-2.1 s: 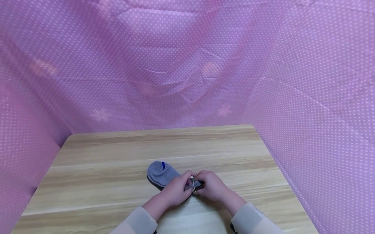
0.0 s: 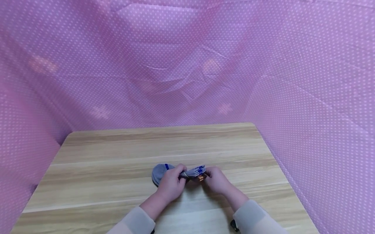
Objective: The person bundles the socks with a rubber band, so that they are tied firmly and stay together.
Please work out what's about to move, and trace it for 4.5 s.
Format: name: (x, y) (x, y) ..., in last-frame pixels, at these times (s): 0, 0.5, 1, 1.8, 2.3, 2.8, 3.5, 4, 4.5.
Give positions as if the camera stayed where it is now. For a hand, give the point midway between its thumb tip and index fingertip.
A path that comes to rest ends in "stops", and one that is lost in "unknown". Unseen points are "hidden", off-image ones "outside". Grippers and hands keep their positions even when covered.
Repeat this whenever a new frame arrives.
stack of gray and dark socks: (178, 174) (180, 176) (180, 174) (184, 176) (183, 169) (185, 170) (183, 179) stops
yellow rubber band: (196, 177) (195, 179) (199, 177) (204, 163) (198, 165) (203, 169) (200, 178) (198, 181) (197, 184)
left hand: (183, 175) (192, 178) (184, 179) (186, 180) (180, 160) (183, 168) (191, 184) (196, 183) (193, 188)
right hand: (199, 178) (195, 177) (203, 174) (207, 155) (208, 156) (195, 170) (192, 180) (191, 183) (189, 188)

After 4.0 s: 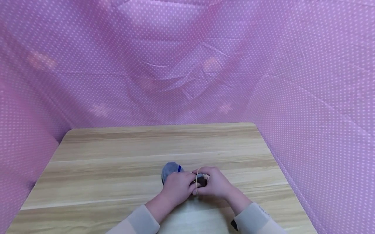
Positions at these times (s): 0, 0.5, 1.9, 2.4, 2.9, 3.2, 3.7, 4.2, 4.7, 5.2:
stack of gray and dark socks: (183, 179) (184, 179) (189, 180) (191, 180) (191, 179) (190, 176) (184, 177) (189, 184) (187, 183) hidden
yellow rubber band: (197, 180) (195, 183) (194, 182) (195, 176) (194, 175) (192, 174) (197, 176) (208, 185) (209, 182) hidden
left hand: (195, 182) (191, 187) (192, 179) (191, 174) (191, 172) (194, 176) (193, 183) (197, 200) (198, 205) unknown
right hand: (189, 182) (188, 187) (192, 183) (196, 177) (195, 177) (195, 176) (201, 172) (205, 176) (206, 175) unknown

